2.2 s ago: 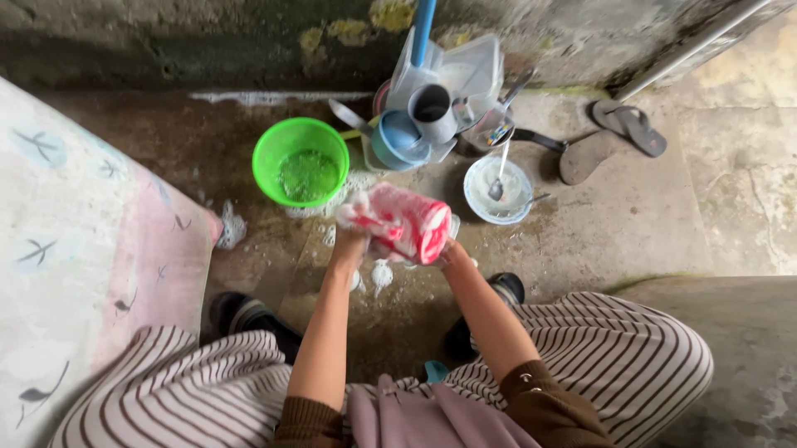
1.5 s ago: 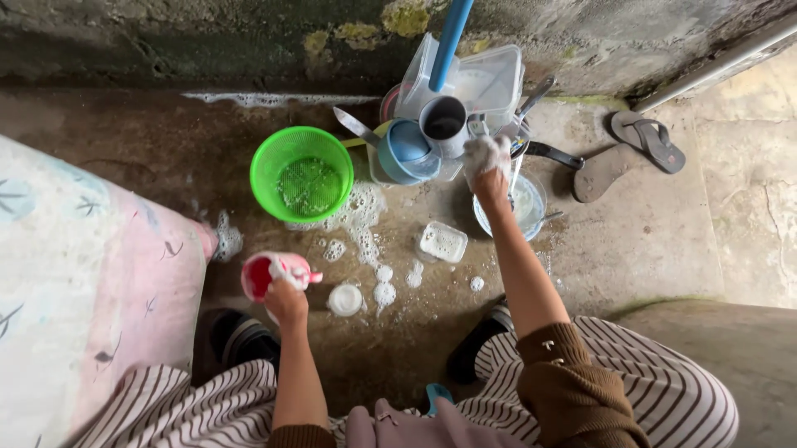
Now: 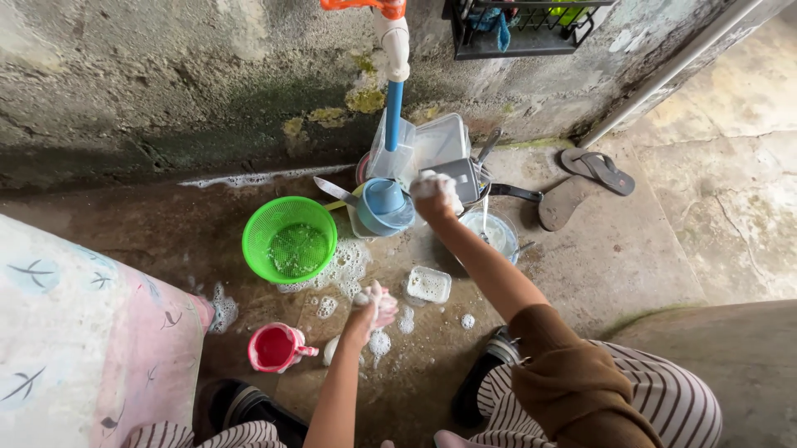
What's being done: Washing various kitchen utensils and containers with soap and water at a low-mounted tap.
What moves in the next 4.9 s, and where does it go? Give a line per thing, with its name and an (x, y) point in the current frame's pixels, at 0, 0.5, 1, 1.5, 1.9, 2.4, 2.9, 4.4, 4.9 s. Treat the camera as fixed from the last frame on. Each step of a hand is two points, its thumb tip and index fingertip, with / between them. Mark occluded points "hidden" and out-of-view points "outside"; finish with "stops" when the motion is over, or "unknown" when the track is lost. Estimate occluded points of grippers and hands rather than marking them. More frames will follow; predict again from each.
large gray mug: (451, 182) (374, 279) (358, 288) (373, 287) (369, 289) (370, 282) (372, 291) (377, 305) (372, 306)
soapy dishcloth: (433, 189) (428, 269) (384, 310) (408, 311) (391, 319) (390, 312) (382, 332) (407, 339) (404, 328)
left hand: (382, 285)/(385, 293) (335, 267)/(373, 253) (326, 275)/(349, 261) (352, 271)/(356, 265) (354, 270)/(357, 265) (364, 278)/(350, 271) (358, 287)/(353, 269) (356, 306)/(353, 261) (358, 297)/(355, 267)
right hand: (419, 188)/(420, 187) (414, 286)/(414, 263) (360, 308)/(359, 301) (356, 339)/(350, 310) (363, 331)/(362, 300) (365, 315)/(366, 302) (360, 333)/(359, 309) (393, 306)/(386, 291) (390, 317)/(386, 301)

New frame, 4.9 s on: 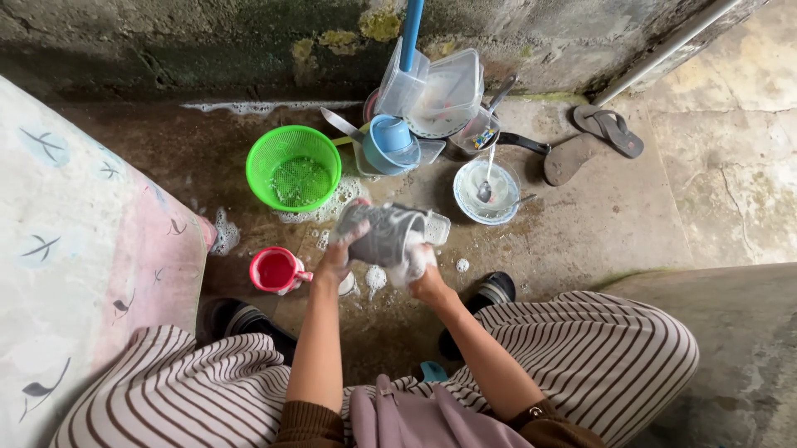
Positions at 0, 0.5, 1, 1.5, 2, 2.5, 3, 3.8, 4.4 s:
large gray mug: (384, 235) (389, 242) (387, 258) (387, 247) (396, 257) (400, 250) (402, 251) (382, 239) (432, 256)
soapy dishcloth: (412, 263) (425, 243) (416, 248) (407, 251) hidden hidden hidden (424, 260) (458, 219)
left hand: (370, 226)/(367, 199) (381, 239)/(378, 211) (364, 230)/(390, 225) (356, 229)/(374, 229) (369, 241)/(385, 238) (371, 238)/(385, 229) (378, 241)/(386, 221) (358, 240)/(362, 208) (399, 228)/(403, 235)
right hand: (399, 250)/(396, 235) (414, 227)/(409, 225) (388, 254)/(378, 238) (388, 255)/(378, 251) (384, 262)/(376, 248) (389, 250)/(381, 244) (396, 269)/(386, 251) (408, 287)/(410, 267) (442, 234)/(442, 227)

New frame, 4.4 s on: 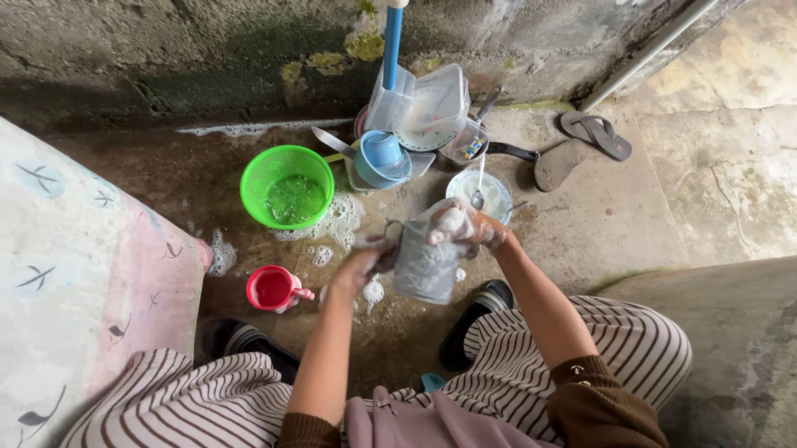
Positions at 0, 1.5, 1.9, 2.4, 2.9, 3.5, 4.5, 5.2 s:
large gray mug: (427, 260) (417, 226) (412, 226) (408, 241) (391, 222) (386, 237) (402, 234) (400, 223)
soapy dishcloth: (450, 223) (413, 274) (425, 268) (426, 213) (440, 222) (417, 212) (448, 233) (449, 227)
left hand: (393, 234)/(398, 241) (396, 246)/(401, 242) (381, 229)/(386, 224) (402, 246)/(397, 242) (378, 235)/(368, 229) (373, 238)/(371, 225) (402, 261)/(401, 246) (403, 258)/(400, 238)
right hand: (435, 237)/(435, 231) (446, 189)/(425, 194) (447, 200)/(421, 202) (411, 212)/(404, 209) (417, 198)/(419, 182) (408, 197)/(397, 210) (454, 229)/(427, 201) (426, 191)/(419, 178)

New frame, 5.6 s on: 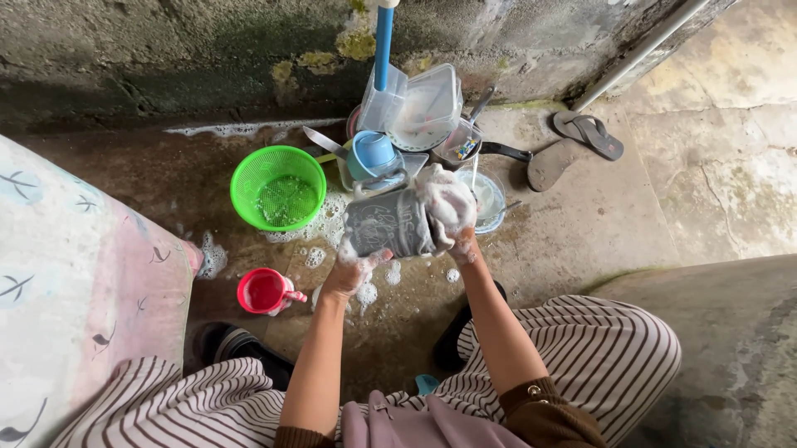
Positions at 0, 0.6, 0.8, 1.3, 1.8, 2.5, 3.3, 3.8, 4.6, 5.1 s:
large gray mug: (389, 224) (388, 214) (378, 208) (376, 213) (384, 217) (364, 222) (377, 214) (385, 238) (399, 283) (389, 269)
soapy dishcloth: (445, 202) (443, 222) (437, 232) (438, 217) (429, 183) (429, 213) (387, 242) (420, 216) (393, 237) (394, 239)
left hand: (389, 253)/(374, 223) (394, 255)/(368, 216) (391, 244)/(382, 223) (387, 241)/(384, 228) (393, 246)/(380, 225) (350, 243)/(347, 211) (352, 231)/(368, 217) (342, 245)/(372, 226) (381, 233)/(389, 229) (356, 229)/(357, 222)
right hand: (429, 212)/(424, 192) (438, 197)/(424, 192) (431, 219)/(421, 214) (420, 195)/(423, 194) (424, 173)/(408, 169) (406, 214)/(404, 212) (366, 235)/(361, 222) (404, 185)/(399, 193) (371, 269)/(359, 213) (386, 251)/(389, 213)

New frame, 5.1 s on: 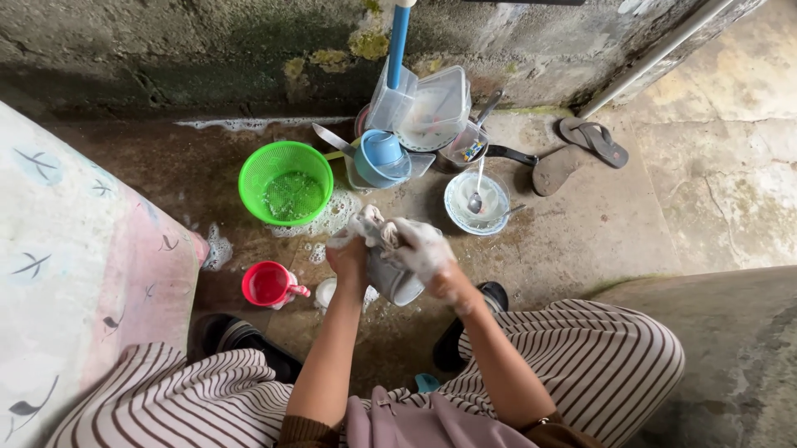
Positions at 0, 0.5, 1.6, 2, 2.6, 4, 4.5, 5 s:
large gray mug: (395, 269) (399, 252) (381, 229) (392, 233) (396, 225) (384, 228) (391, 225) (376, 226)
soapy dishcloth: (401, 239) (413, 242) (391, 225) (417, 208) (430, 188) (416, 194) (447, 220) (421, 212)
left hand: (363, 228)/(365, 222) (379, 245)/(382, 224) (366, 224)/(371, 219) (375, 224)/(388, 210) (375, 222)/(381, 213) (345, 223)/(358, 222) (370, 221)/(384, 214) (393, 243)/(392, 239)
right hand: (393, 251)/(397, 213) (400, 251)/(394, 223) (381, 248)/(384, 239) (399, 202)/(400, 187) (414, 195)/(412, 185) (400, 192)/(383, 186) (405, 222)/(408, 212) (382, 240)/(385, 221)

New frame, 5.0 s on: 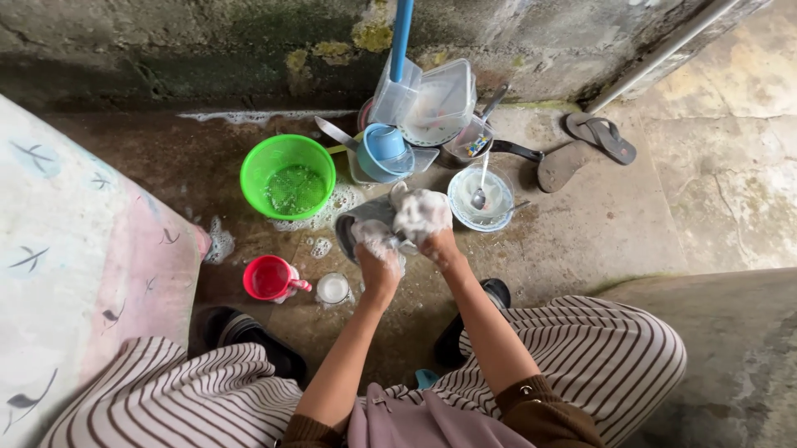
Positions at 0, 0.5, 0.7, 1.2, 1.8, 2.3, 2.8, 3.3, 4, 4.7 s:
large gray mug: (374, 227) (366, 236) (381, 227) (374, 204) (383, 204) (382, 230) (385, 257) (384, 257) (387, 302) (379, 317)
soapy dishcloth: (420, 213) (397, 239) (428, 217) (407, 234) (427, 208) (406, 214) (404, 228) (394, 271) (448, 237) (491, 136)
left hand: (392, 242)/(391, 238) (397, 240)/(391, 231) (396, 242)/(387, 231) (398, 238)/(381, 225) (402, 256)/(402, 246) (377, 225)/(391, 219) (356, 220)/(365, 249) (351, 228)/(354, 256) (375, 295)/(374, 280) (372, 310)/(366, 295)
right hand: (380, 242)/(382, 222) (395, 232)/(399, 218) (409, 222)/(413, 207) (386, 225)/(419, 194) (417, 197)/(418, 190) (390, 225)/(387, 205) (387, 241)/(397, 208) (386, 283)/(376, 268) (440, 247)/(431, 234) (480, 131)/(485, 117)

